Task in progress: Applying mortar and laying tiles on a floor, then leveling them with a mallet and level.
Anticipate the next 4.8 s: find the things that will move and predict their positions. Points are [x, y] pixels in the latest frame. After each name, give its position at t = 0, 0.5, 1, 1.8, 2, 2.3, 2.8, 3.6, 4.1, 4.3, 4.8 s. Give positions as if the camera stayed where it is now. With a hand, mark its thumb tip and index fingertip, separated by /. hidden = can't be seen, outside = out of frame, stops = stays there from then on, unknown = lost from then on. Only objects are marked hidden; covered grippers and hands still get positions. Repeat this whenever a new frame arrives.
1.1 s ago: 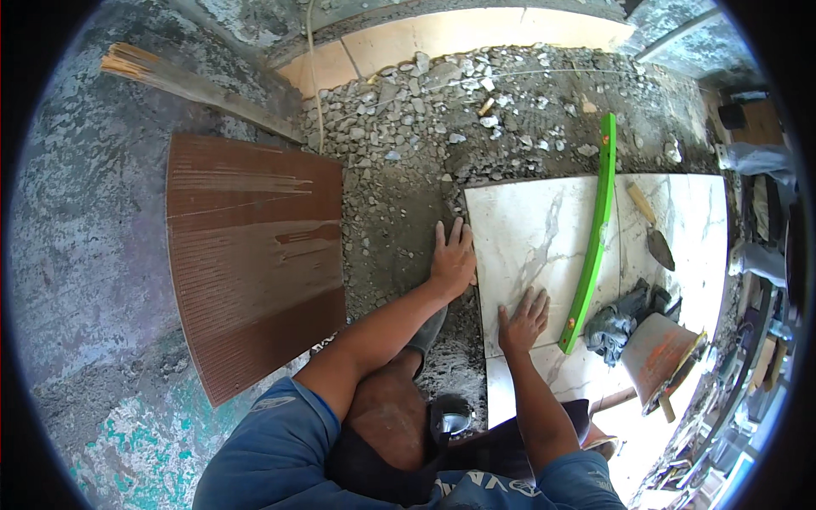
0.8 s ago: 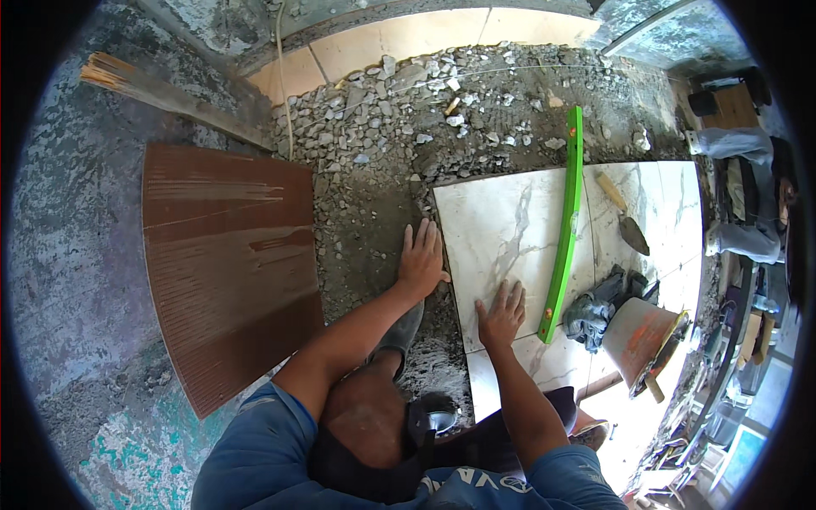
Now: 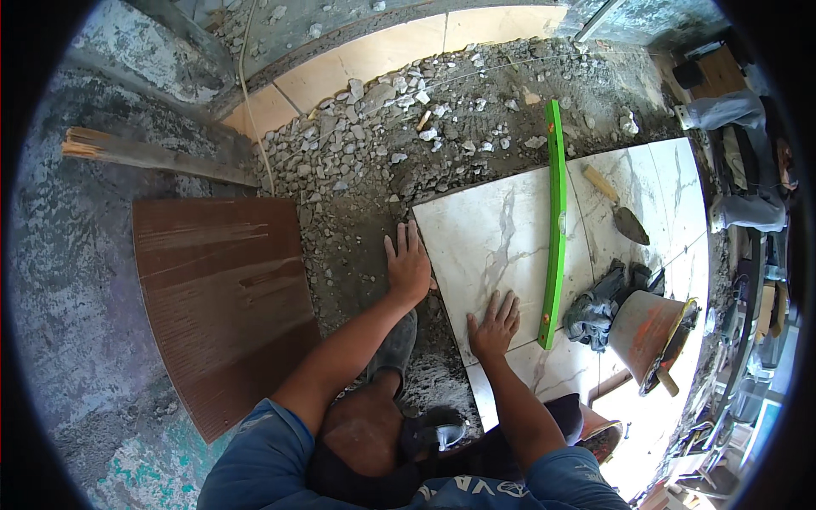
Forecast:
green spirit level: [557, 224] [557, 224] [557, 224] [557, 224] [557, 224] [557, 224] [557, 224] [471, 231] [450, 216] stops
left hand: [433, 282]/[416, 237] [429, 275]/[420, 245] [260, 388]/[261, 374] unknown
right hand: [470, 316]/[498, 292] [472, 319]/[490, 305] outside outside outside outside [601, 379]/[623, 351] [477, 268]/[485, 257] [462, 264]/[471, 253] stops

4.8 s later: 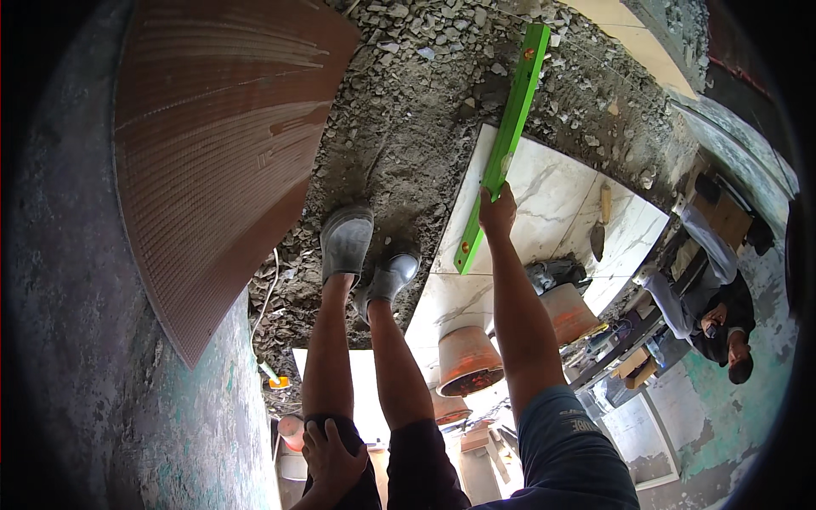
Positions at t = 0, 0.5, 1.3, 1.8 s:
left hand: [361, 451]/[323, 421] [362, 450]/[322, 420] [346, 440]/[312, 411] [325, 425]/[303, 399]
right hand: [483, 187]/[496, 184] [482, 189]/[495, 182] [443, 264]/[480, 253] [359, 450]/[384, 419]

